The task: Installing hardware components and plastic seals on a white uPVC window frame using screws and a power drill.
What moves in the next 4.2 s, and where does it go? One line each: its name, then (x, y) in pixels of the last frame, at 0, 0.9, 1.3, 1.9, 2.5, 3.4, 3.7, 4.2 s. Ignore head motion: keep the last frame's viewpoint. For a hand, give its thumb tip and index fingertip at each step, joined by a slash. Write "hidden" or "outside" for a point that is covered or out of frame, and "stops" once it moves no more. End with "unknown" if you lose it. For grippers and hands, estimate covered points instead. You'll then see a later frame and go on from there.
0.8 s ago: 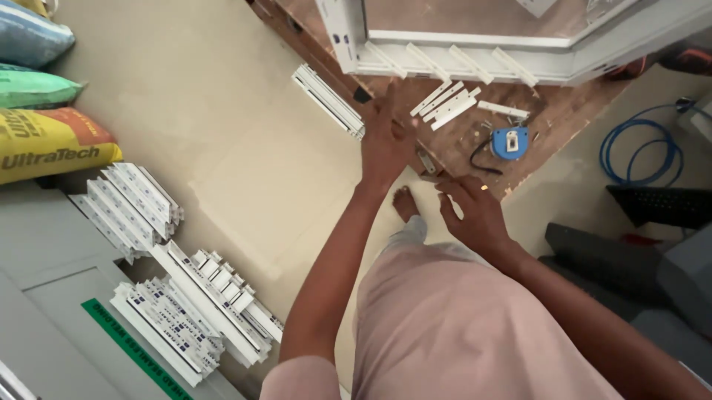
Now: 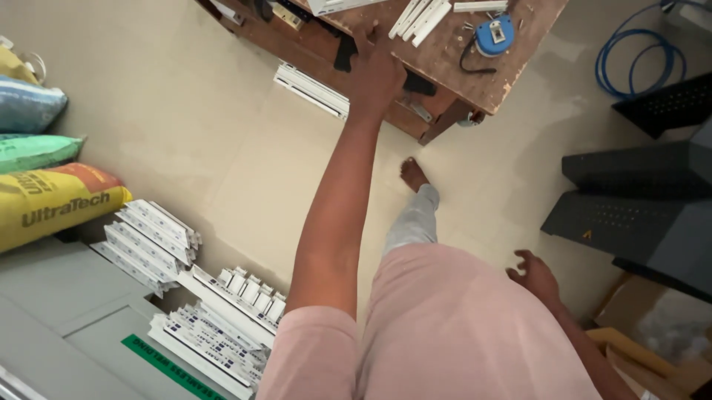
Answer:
right hand: (506, 270)/(516, 250) (489, 257)/(498, 242) (479, 224)/(483, 211) (441, 103)/(439, 97) (437, 54)/(436, 46) (485, 41)/(485, 32) (474, 19)/(474, 6) outside

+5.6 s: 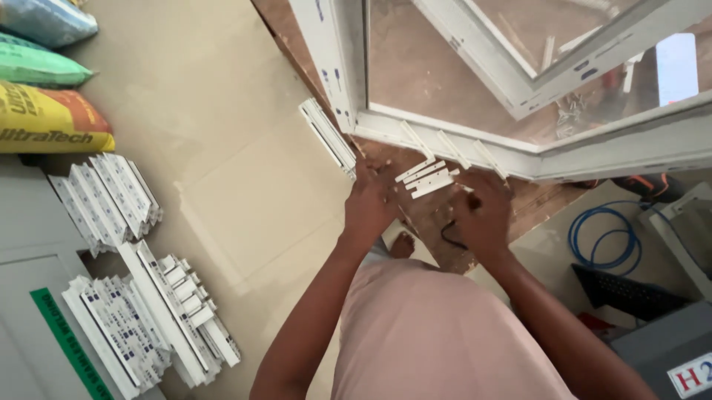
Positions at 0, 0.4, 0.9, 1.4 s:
blue and white tape measure: hidden (468, 217) (430, 196) (396, 173)
left hand: (393, 194)/(394, 167) (393, 188)/(388, 163) (422, 191)/(429, 190) (380, 175)/(375, 167)
right hand: (460, 190)/(460, 177) (459, 232)/(464, 203) (424, 216)/(428, 193) (380, 188)/(403, 162)

